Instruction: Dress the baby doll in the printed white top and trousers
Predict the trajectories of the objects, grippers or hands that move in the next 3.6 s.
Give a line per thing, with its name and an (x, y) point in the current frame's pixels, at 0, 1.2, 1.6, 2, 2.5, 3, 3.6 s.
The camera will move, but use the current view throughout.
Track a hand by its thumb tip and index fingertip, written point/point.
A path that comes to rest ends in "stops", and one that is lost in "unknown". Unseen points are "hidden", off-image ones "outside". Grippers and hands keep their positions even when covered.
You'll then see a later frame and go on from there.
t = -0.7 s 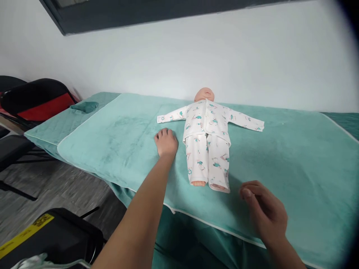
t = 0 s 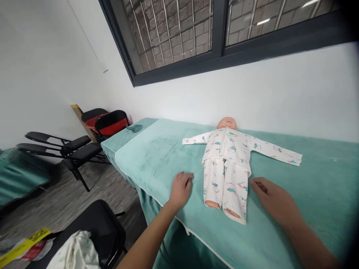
bundle of white baby clothes: (74, 253) hidden (163, 201) (170, 189) (234, 186) (323, 209) (283, 168)
right hand: (251, 182)/(251, 188) (271, 207)/(262, 208) (172, 222)/(187, 176) (175, 198)/(185, 173) (245, 193)/(260, 176) (312, 191)/(319, 183) (233, 128)/(226, 125)

